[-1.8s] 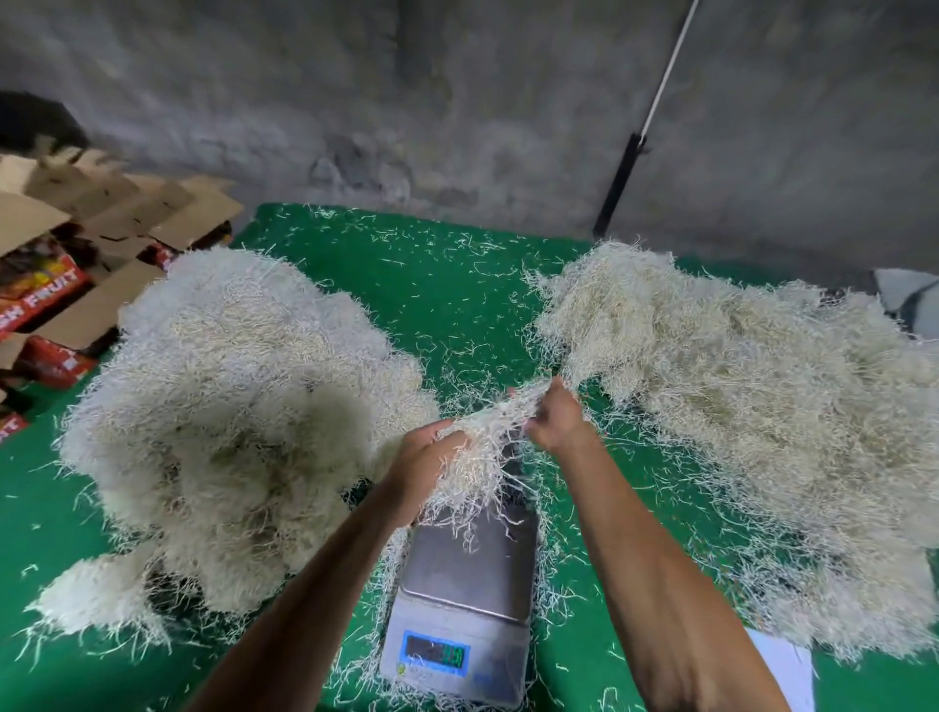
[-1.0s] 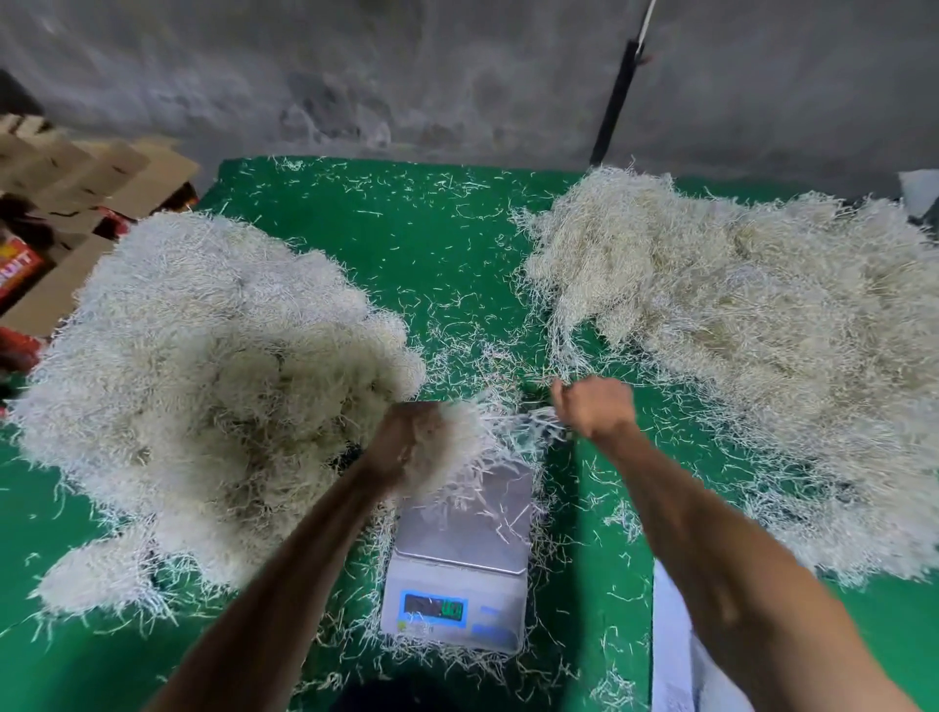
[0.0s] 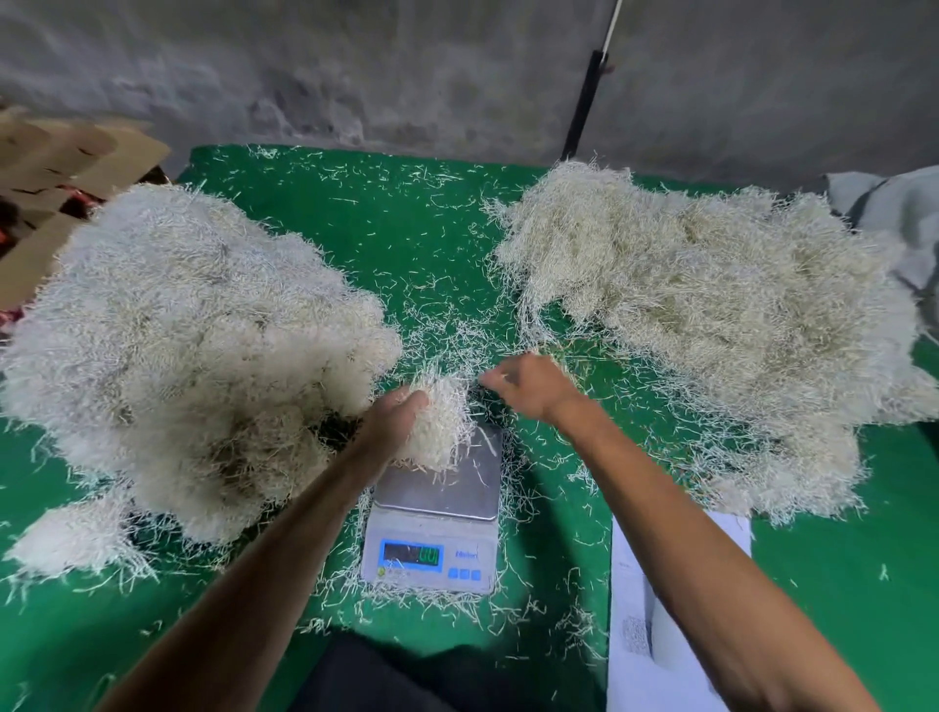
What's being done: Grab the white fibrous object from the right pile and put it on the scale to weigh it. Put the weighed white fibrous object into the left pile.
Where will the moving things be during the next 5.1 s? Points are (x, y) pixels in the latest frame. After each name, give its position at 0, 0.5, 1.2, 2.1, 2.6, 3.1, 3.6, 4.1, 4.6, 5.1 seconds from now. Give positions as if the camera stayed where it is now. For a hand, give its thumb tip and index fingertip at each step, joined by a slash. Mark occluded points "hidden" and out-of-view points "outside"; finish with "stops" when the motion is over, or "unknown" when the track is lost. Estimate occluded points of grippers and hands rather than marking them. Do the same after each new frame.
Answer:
bunch of white shredded fibers: (436, 421) (435, 449) (445, 456) (369, 458) (322, 431) (294, 371) (179, 285) (201, 315) hidden hidden
left hand: (427, 393)/(409, 384) (388, 422)/(384, 456) (382, 459)/(386, 467) (350, 418)/(374, 424) (366, 457)/(357, 427) unknown
right hand: (480, 377)/(497, 385) (442, 442)/(483, 452) (486, 437)/(518, 442) (360, 480)/(370, 443) (290, 429)/(290, 390) (281, 373)/(279, 334) (121, 219)/(149, 272) (189, 330)/(172, 296) (330, 306)/(326, 286) (560, 348)/(578, 335)

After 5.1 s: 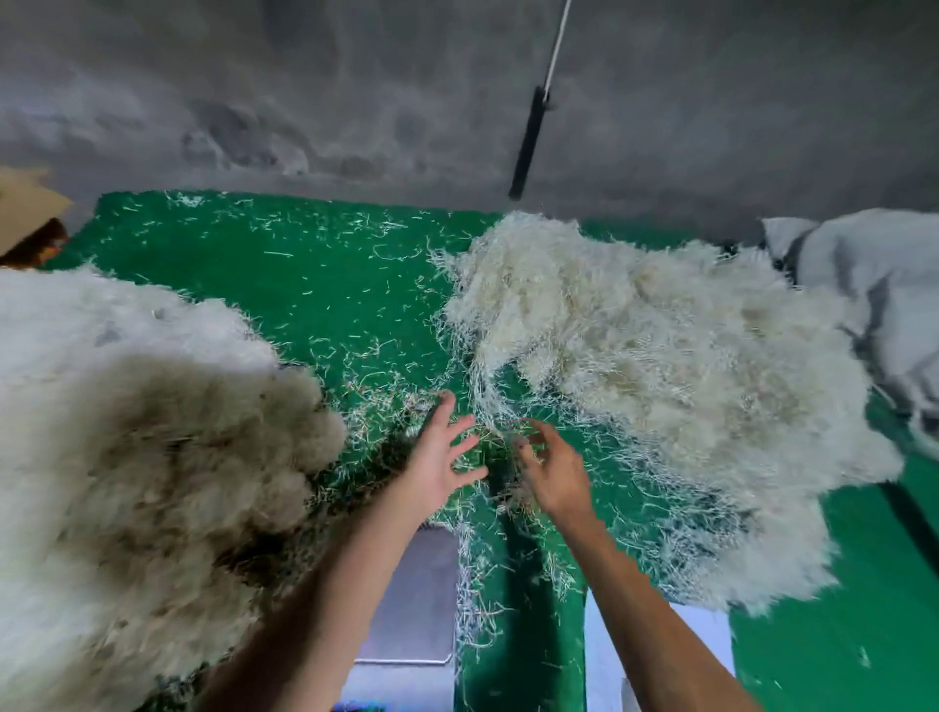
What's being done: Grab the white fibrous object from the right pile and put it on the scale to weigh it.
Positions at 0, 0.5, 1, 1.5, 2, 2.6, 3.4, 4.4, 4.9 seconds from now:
bunch of white shredded fibers: hidden (459, 459) (456, 459) (457, 452) (448, 453) (425, 451) (423, 429) (365, 457) (407, 490)
bunch of white shredded fibers: hidden hidden hidden hidden hidden hidden hidden (565, 394) (561, 460)
left hand: (457, 393)/(456, 398) (451, 395)/(460, 399) (450, 374)/(462, 390) (451, 359)/(454, 375) (452, 366)/(455, 386) (421, 373)/(435, 386) (429, 363)/(427, 383) (345, 481)/(342, 439) (399, 499)/(383, 509)
right hand: (515, 439)/(534, 418) (503, 342)/(512, 354) (484, 342)/(493, 351) (487, 346)/(494, 359) (482, 328)/(485, 341) (480, 334)/(462, 347) (467, 372)/(473, 379) (534, 404)/(580, 408) (432, 493)/(378, 514)

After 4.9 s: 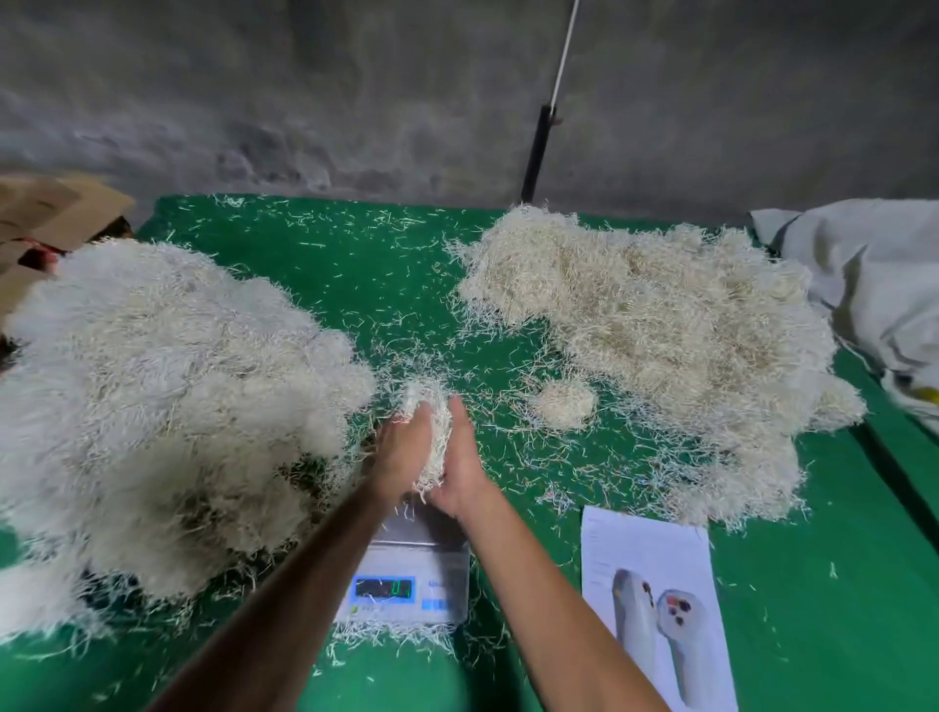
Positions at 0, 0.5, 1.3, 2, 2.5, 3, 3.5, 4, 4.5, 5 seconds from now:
bunch of white shredded fibers: (427, 430) (417, 432) (400, 473) (400, 473) (400, 473) (397, 477) (392, 434) (330, 461) (397, 465) (386, 465)
left hand: (424, 401)/(409, 423) (376, 419)/(399, 443) (324, 509)/(329, 527) (325, 609)/(314, 561) (324, 611)/(318, 562) (365, 439)/(365, 462) (394, 419)/(349, 396) (334, 426)/(323, 431) (397, 427)/(403, 445) (359, 430)/(355, 450)
right hand: (450, 395)/(406, 422) (419, 406)/(423, 426) (413, 489)/(443, 455) (479, 601)/(504, 559) (479, 604)/(503, 561) (392, 461)/(409, 457) (400, 399)/(410, 430) (536, 366)/(525, 378) (429, 441)/(422, 469) (391, 486)/(399, 474)

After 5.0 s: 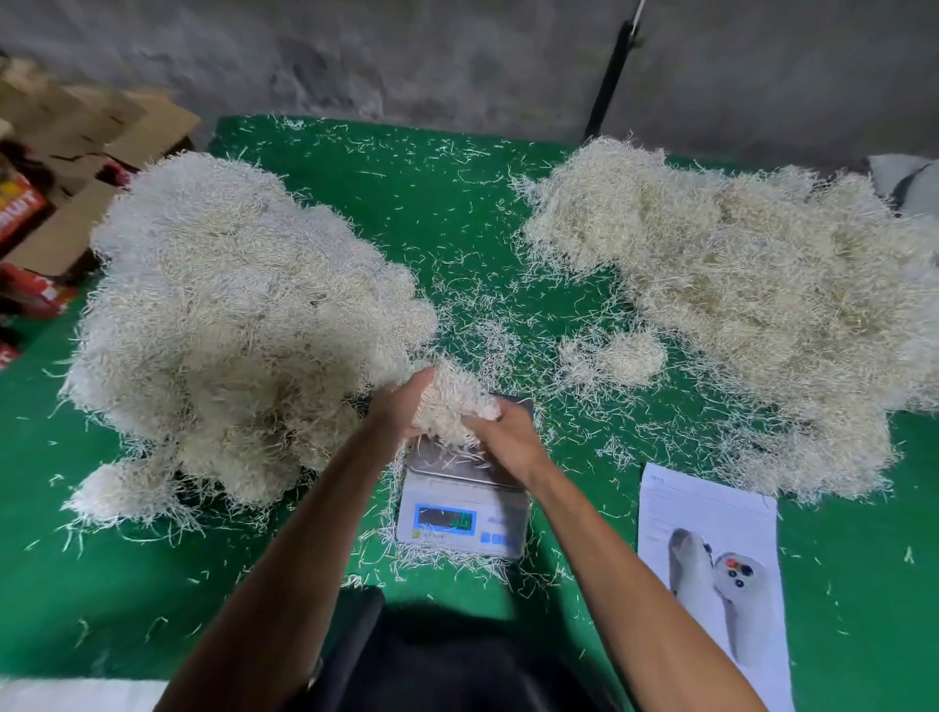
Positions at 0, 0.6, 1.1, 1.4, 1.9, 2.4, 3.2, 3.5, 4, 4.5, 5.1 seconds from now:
bunch of white shredded fibers: (452, 402) (455, 430) (455, 430) (455, 430) (451, 428) (454, 409) (416, 416) (397, 415) (424, 396) (423, 402) (433, 388)
left hand: (433, 365)/(425, 384) (378, 499)/(383, 479) (382, 531)/(389, 502) (381, 532)/(390, 503) (403, 398)/(408, 430) (468, 392)/(429, 365) (396, 406)/(394, 406) (395, 391)/(382, 393) (414, 373)/(421, 382) (413, 379)/(416, 383) (427, 361)/(464, 377)
right hand: (461, 423)/(468, 413) (552, 515)/(570, 484) (542, 528)/(561, 498) (544, 528)/(562, 499) (501, 422)/(493, 425) (473, 370)/(474, 405) (581, 345)/(582, 352) (584, 358)/(604, 333) (473, 388)/(472, 394) (512, 358)/(524, 348) (413, 392)/(412, 378)

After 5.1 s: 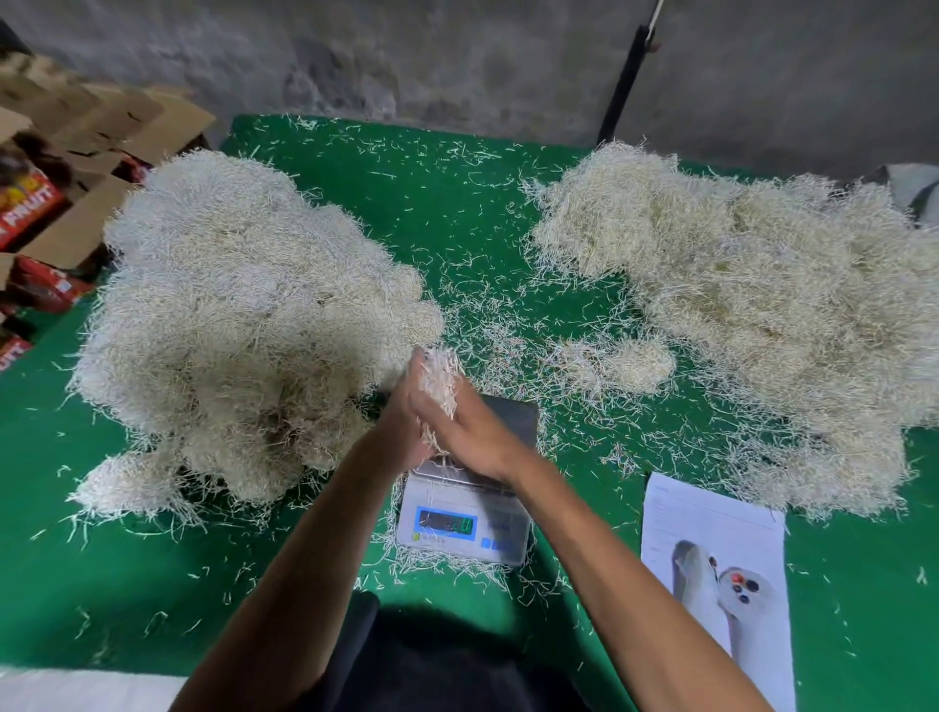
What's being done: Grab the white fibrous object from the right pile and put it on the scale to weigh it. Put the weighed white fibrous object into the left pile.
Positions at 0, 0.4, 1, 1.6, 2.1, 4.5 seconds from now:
bunch of white shredded fibers: (437, 391) (458, 422) (471, 429) (471, 429) (471, 429) (195, 243)
left hand: (432, 363)/(469, 380) (440, 411)/(424, 376) (389, 518)/(388, 477) (388, 521)/(389, 483) (406, 431)/(403, 422) (158, 228)/(162, 210)
right hand: (416, 394)/(416, 380) (453, 460)/(460, 383) (557, 529)/(574, 493) (555, 529)/(572, 497) (539, 419)/(529, 439) (198, 226)/(204, 197)

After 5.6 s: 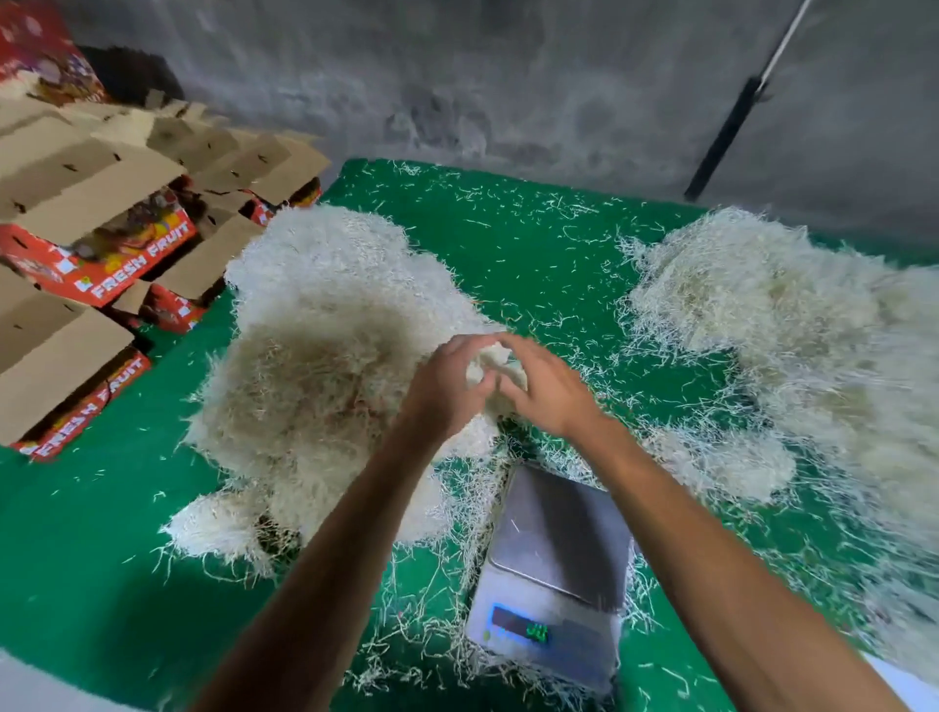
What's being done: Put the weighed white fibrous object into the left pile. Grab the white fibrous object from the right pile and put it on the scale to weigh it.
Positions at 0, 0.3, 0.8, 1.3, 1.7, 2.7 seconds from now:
bunch of white shredded fibers: (731, 462) (731, 462) (710, 452) (630, 420) (685, 424) (655, 413)
left hand: (493, 376)/(493, 336) (640, 461)/(640, 404) (719, 443)/(696, 443) (649, 396)/(638, 413) (723, 376)/(719, 388) (683, 387)/(662, 390)
right hand: (503, 376)/(493, 337) (650, 466)/(680, 426) (711, 461)/(742, 447) (810, 357)/(804, 380) (682, 410)/(689, 426) (698, 396)/(696, 389)

